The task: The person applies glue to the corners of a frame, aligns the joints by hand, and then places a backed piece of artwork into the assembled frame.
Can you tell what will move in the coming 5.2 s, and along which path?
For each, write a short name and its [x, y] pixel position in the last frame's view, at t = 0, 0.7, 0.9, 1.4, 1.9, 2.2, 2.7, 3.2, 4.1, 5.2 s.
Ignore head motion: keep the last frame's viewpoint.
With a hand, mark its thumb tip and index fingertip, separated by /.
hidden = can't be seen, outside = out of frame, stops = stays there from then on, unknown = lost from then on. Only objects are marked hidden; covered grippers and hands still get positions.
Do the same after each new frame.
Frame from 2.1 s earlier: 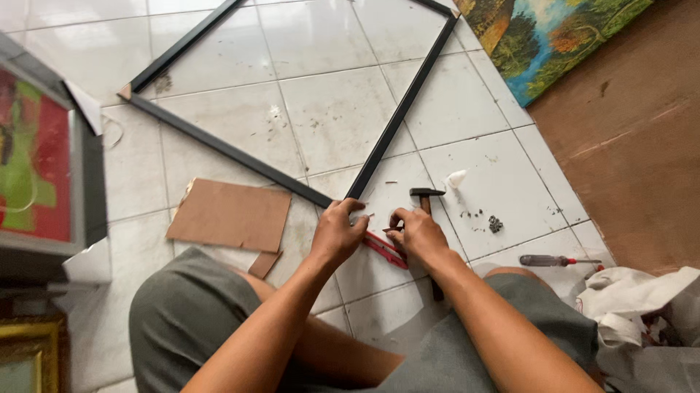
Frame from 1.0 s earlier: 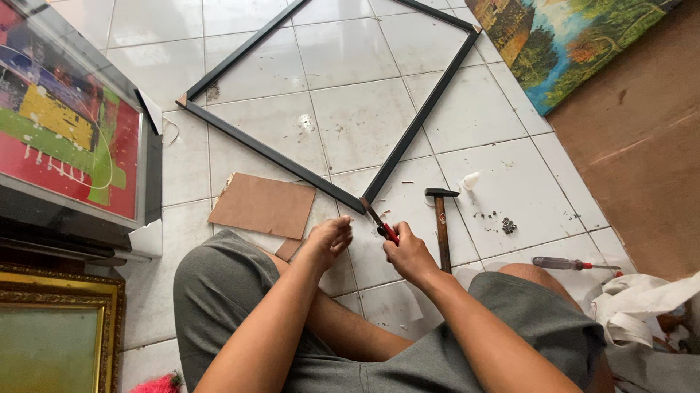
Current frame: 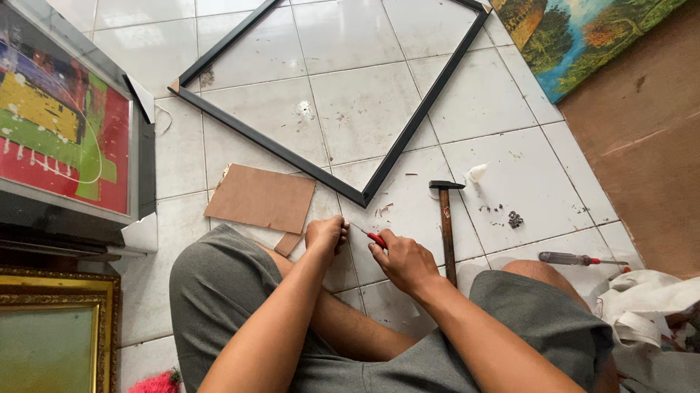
red utility knife: [377, 240] [374, 244] [373, 244] [371, 242] [370, 239] [395, 235] [402, 227] [384, 242] [379, 240] [412, 248]
small wooden triangle: [347, 226] [346, 225] [347, 225] [347, 225] [347, 225] [358, 225] [381, 225] [359, 226] [357, 223] [390, 191]
left hand: [343, 224]/[348, 226] [343, 224]/[348, 232] [346, 224]/[348, 234] [343, 224]/[347, 231] [343, 224]/[350, 229] [353, 218]/[358, 227] [384, 228]/[381, 236] [357, 226]/[357, 231] [354, 224]/[357, 232] [382, 189]/[377, 195]
right hand: [373, 246]/[380, 246] [369, 248]/[379, 251] [368, 248]/[379, 253] [365, 248]/[379, 251] [366, 244]/[380, 250] [381, 239]/[395, 251] [383, 231]/[387, 234] [381, 247]/[388, 254] [380, 247]/[391, 251] [395, 193]/[395, 185]

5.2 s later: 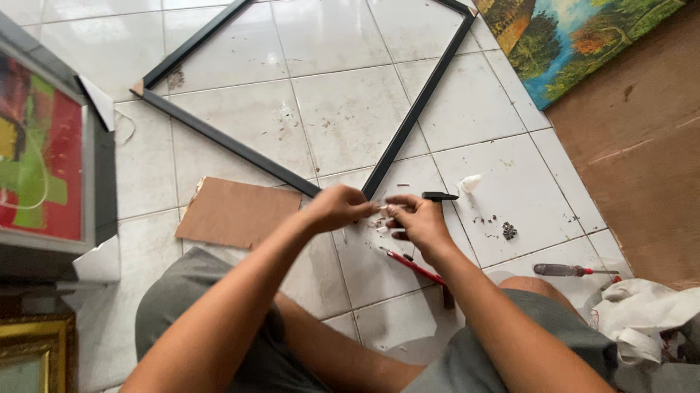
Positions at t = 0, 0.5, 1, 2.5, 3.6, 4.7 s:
red utility knife: [413, 266] [413, 266] [413, 266] [387, 210] [383, 218] [375, 214]
small wooden triangle: [383, 207] [374, 192] [368, 189] [333, 174] stops
left hand: [374, 207]/[368, 212] [353, 198]/[353, 186] [360, 193]/[361, 188] [347, 190]/[344, 182] stops
right hand: [387, 209]/[387, 200] [382, 187]/[382, 183] [371, 186]/[371, 177] [381, 205]/[391, 226] [377, 215]/[388, 235] [369, 210]/[371, 233]

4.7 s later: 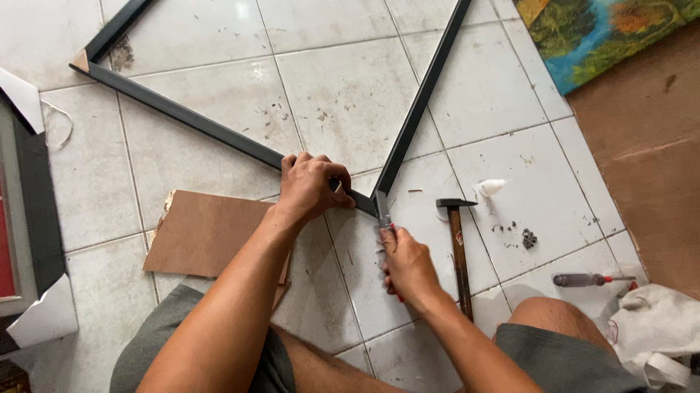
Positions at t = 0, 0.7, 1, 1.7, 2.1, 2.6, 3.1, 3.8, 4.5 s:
red utility knife: [388, 231] [391, 222] [393, 222] [379, 244] [377, 276] stops
small wooden triangle: [337, 188] [336, 186] [336, 186] [323, 174] [347, 175] hidden hidden [344, 166] [344, 166]
small white glue bottle: [490, 188] [490, 188] [490, 188] [490, 188] [490, 188] [490, 188] [484, 175] [398, 219] [400, 220]
left hand: [354, 204]/[348, 191] [354, 202]/[347, 190] [355, 205]/[347, 191] [343, 191]/[340, 178] [355, 188]/[348, 171] [371, 198]/[360, 190] [351, 171]/[354, 162] [345, 172]/[346, 166] [344, 173]/[345, 166]
right hand: [382, 229]/[383, 252] [385, 220]/[391, 242] [390, 218]/[390, 239] [367, 242]/[384, 261] [383, 223]/[389, 194] [419, 203]/[427, 190] [480, 178]/[484, 175] [390, 221]/[391, 222] [390, 221]/[393, 222]

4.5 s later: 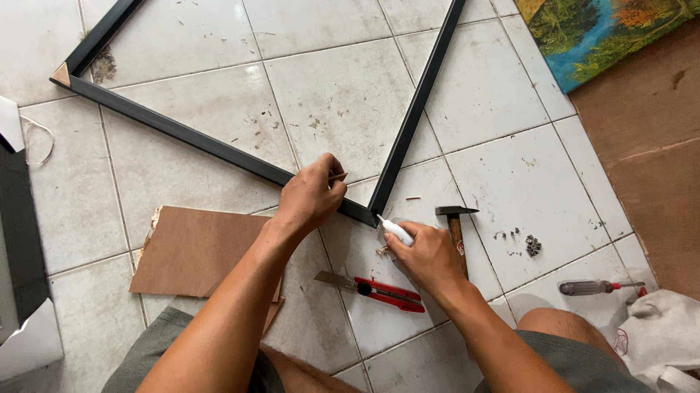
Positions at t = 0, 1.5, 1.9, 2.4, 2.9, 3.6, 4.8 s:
small wooden triangle: [338, 176] [345, 182] [376, 203] [382, 211] [380, 210] [374, 215] [372, 217]
small white glue bottle: [397, 233] [384, 231] [490, 190] stops
left hand: [338, 183]/[339, 176] [345, 186]/[347, 179] [366, 207]/[371, 197] [370, 212]/[374, 207] [372, 209]/[373, 204] [363, 211]/[356, 207] [367, 214]/[354, 201]
right hand: [387, 233]/[390, 234] [375, 230]/[378, 233] [485, 190]/[494, 179] [404, 215]/[419, 196] [377, 223]/[389, 202] [375, 226]/[386, 199] [380, 229]/[374, 223]

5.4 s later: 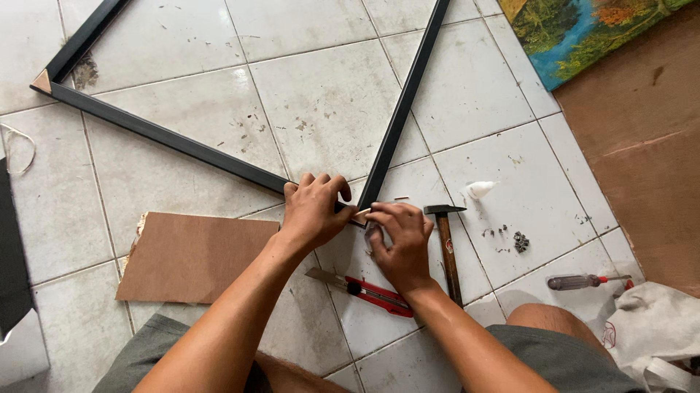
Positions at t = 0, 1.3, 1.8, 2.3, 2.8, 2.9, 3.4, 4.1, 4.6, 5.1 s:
black picture frame: [277, 39] [277, 39] [277, 39] [277, 39] [277, 39] [277, 39] [277, 39] [276, 37] [259, 14] [257, 6]
small wooden triangle: [361, 216] [359, 216] [358, 217] [360, 218] [360, 217] [360, 217] [359, 218] hidden hidden [224, 211]
left hand: [355, 212]/[344, 201] [349, 210]/[343, 203] [349, 208]/[342, 204] [349, 213]/[343, 205] [349, 215]/[344, 205] [349, 214]/[345, 204] [351, 208]/[347, 206] [366, 209]/[354, 184] [302, 201]/[314, 165] [272, 177]/[291, 151]
right hand: [375, 228]/[364, 218] [369, 229]/[359, 221] [363, 233]/[357, 216] [362, 231]/[359, 211] [368, 229]/[361, 224] [367, 230]/[362, 224] [364, 230]/[360, 212] [380, 223]/[382, 204] [377, 221]/[376, 207] [378, 226]/[373, 211]

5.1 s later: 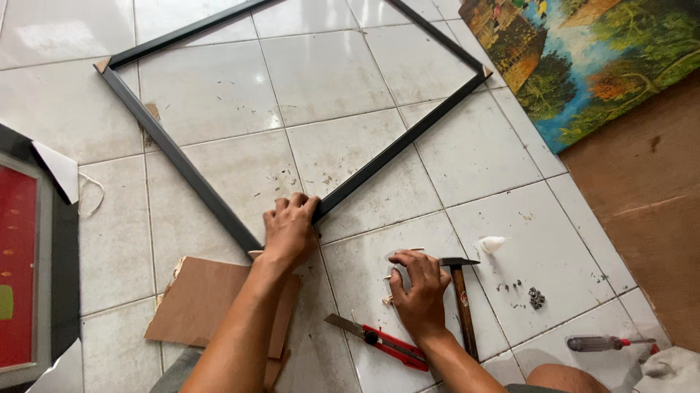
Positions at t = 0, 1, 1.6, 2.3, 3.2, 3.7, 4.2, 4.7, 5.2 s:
black picture frame: [297, 85] [314, 109] [338, 76] [346, 32] outside outside outside outside outside
small wooden triangle: [255, 254] [153, 298] hidden hidden hidden hidden hidden hidden hidden
left hand: [299, 225]/[318, 203] [281, 248]/[294, 219] unknown
right hand: [395, 275]/[390, 260] [427, 181]/[418, 136] outside outside outside outside outside unknown

